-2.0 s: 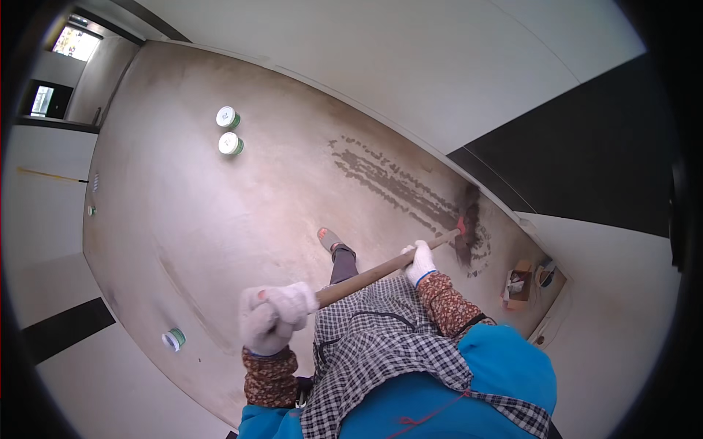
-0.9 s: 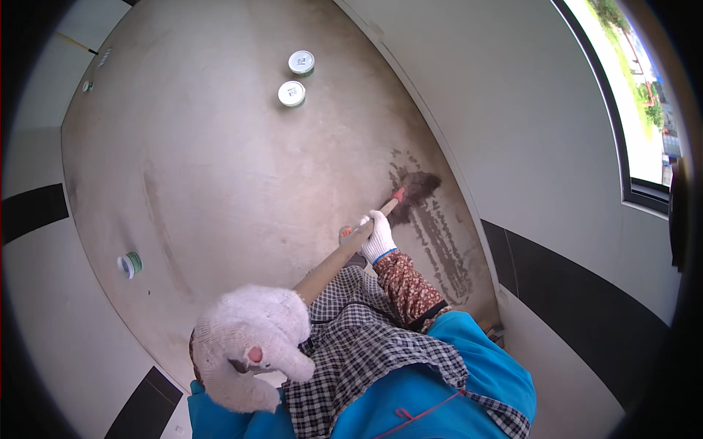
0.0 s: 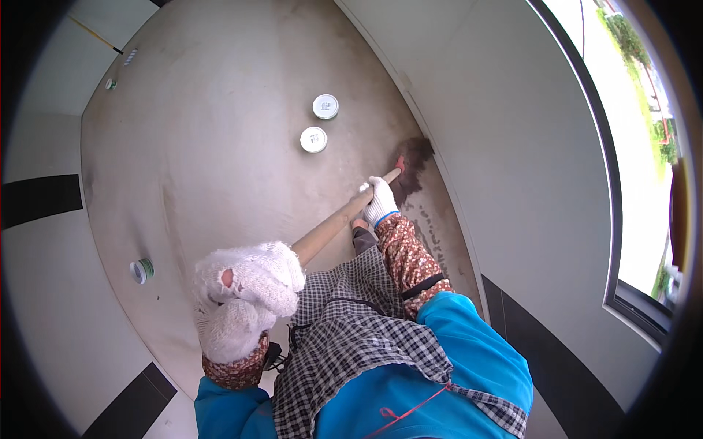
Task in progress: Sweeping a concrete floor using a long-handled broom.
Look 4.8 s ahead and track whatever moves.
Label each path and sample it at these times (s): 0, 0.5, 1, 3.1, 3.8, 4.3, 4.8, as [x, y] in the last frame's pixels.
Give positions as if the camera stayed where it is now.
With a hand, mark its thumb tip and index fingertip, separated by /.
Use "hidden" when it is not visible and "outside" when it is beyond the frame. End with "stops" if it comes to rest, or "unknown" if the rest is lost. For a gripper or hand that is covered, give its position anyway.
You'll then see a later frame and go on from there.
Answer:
long wooden-handled broom: [369, 193] [387, 240] [360, 173] [300, 175] [302, 191] [385, 181] [440, 169]
left hand: [249, 320]/[278, 274] [200, 285]/[238, 303] [223, 338]/[251, 347] outside/[233, 434] outside [133, 379]/[221, 380] outside/[343, 102]
right hand: [368, 176]/[368, 182] [384, 232]/[380, 234] [347, 164]/[344, 170] [270, 180]/[270, 186] [267, 187]/[269, 190] [339, 168]/[336, 174] [365, 155]/[365, 157]

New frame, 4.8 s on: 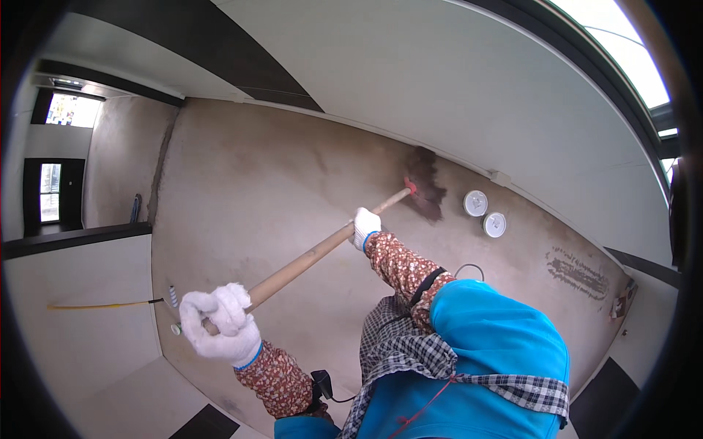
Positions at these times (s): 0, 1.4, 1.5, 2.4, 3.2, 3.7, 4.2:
long wooden-handled broom: [368, 216] [359, 212] [344, 222] [334, 236] [376, 240] [479, 250] [365, 260]
left hand: [189, 308]/[210, 316] [172, 338]/[190, 345] [170, 365]/[188, 370] [237, 414]/[252, 409] [247, 406]/[269, 396] [393, 283]/[400, 297] outside
right hand: [346, 223]/[348, 224] [339, 222]/[345, 229] [329, 234]/[336, 240] [315, 238]/[315, 248] [347, 243]/[346, 250] [466, 239]/[463, 243] [331, 261]/[331, 267]

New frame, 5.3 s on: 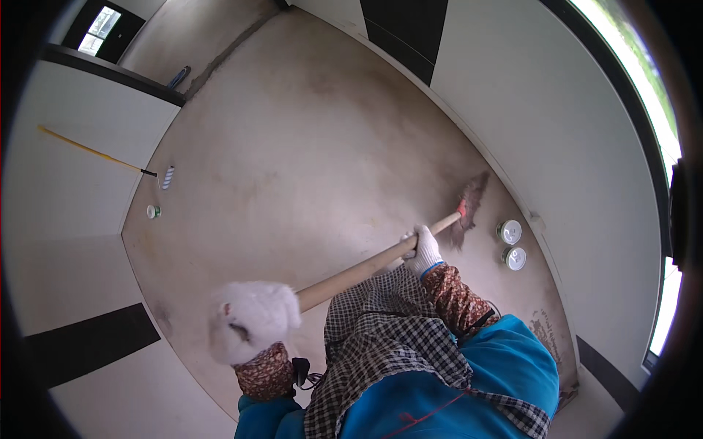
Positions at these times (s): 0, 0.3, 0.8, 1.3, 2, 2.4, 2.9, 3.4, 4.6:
long wooden-handled broom: [426, 234] [411, 217] [435, 229] [387, 181] [295, 333] [375, 327] [404, 209] [352, 283] [361, 361]
left hand: [227, 337]/[258, 344] [321, 339]/[323, 339] [241, 337]/[260, 323] [325, 393]/[333, 360] [303, 306]/[306, 303] [387, 285]/[383, 289] [434, 143]/[434, 150] [367, 225]/[370, 228] [363, 315]/[368, 317]
right hand: [412, 224]/[409, 231] [407, 207]/[406, 211] [427, 216]/[424, 223] [383, 164]/[384, 169] [317, 337]/[298, 319] [400, 293]/[404, 297] [518, 148]/[524, 148] [395, 177]/[400, 171] [321, 344]/[321, 344]

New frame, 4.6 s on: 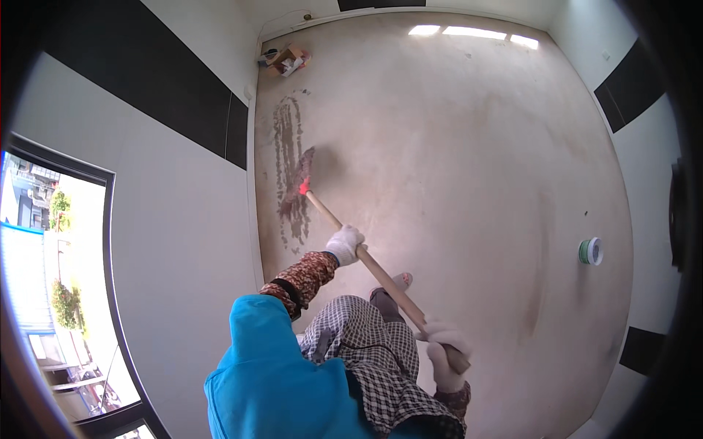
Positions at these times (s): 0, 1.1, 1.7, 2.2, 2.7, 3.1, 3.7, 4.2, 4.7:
long wooden-handled broom: [344, 233] [358, 198] [475, 289] [390, 239] [383, 303] [377, 307] [410, 256] [381, 192] [472, 267]
left hand: [368, 254]/[361, 252] [369, 232]/[364, 228] [458, 351]/[462, 347] [376, 274]/[377, 272] [363, 343]/[360, 338] [363, 332]/[360, 327] [397, 282]/[392, 276] [367, 227]/[365, 224] [445, 326]/[440, 320]
right hand: [435, 349]/[435, 346] [456, 299]/[455, 297] outside [399, 391]/[388, 391] outside outside outside [412, 313]/[408, 313] outside

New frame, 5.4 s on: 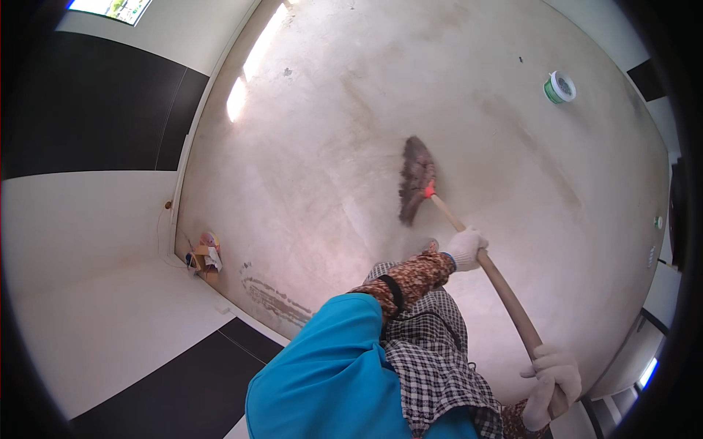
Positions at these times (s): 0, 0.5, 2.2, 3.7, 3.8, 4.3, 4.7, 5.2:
long wooden-handled broom: [465, 234] [425, 228] [554, 211] [458, 116] [470, 138] [565, 264] [417, 137] [537, 192]
left hand: [478, 255]/[476, 252] [448, 253]/[445, 248] [547, 267]/[549, 262] [437, 170]/[430, 164] [440, 179]/[433, 173] [525, 316]/[530, 311] [411, 179]/[406, 176] [510, 249]/[510, 244]
right hand: [550, 366]/[544, 370] [585, 368]/[575, 370] unknown

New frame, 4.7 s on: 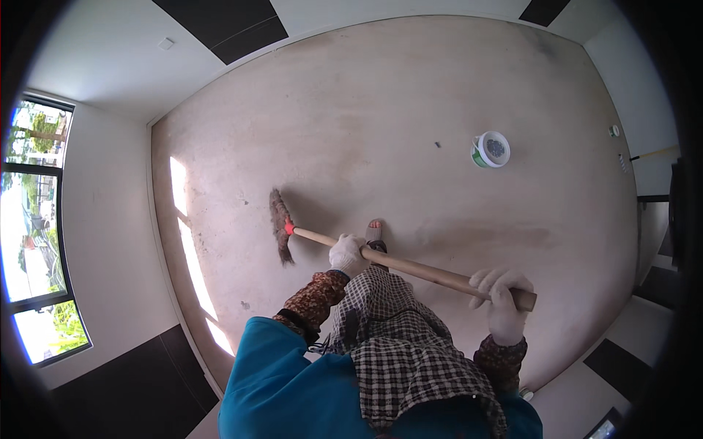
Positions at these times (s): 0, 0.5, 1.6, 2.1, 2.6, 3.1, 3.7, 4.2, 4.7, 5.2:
long wooden-handled broom: [344, 247] [468, 231] [528, 219] [391, 243] [473, 227] [443, 226] [534, 184] [430, 185] [435, 173] [382, 175]
left hand: [369, 253]/[364, 252] [484, 252]/[483, 248] [534, 246]/[533, 241] [408, 253]/[403, 249] [484, 245]/[483, 239] [460, 247]/[456, 243] [545, 228]/[545, 220] [441, 217]/[438, 209] [471, 208]/[467, 202] [407, 206]/[403, 201]
right hand: [496, 285]/[493, 293] [591, 387]/[584, 396] [613, 382]/[607, 387] [542, 307]/[540, 312] [614, 339]/[606, 339] [585, 318]/[579, 325] unknown

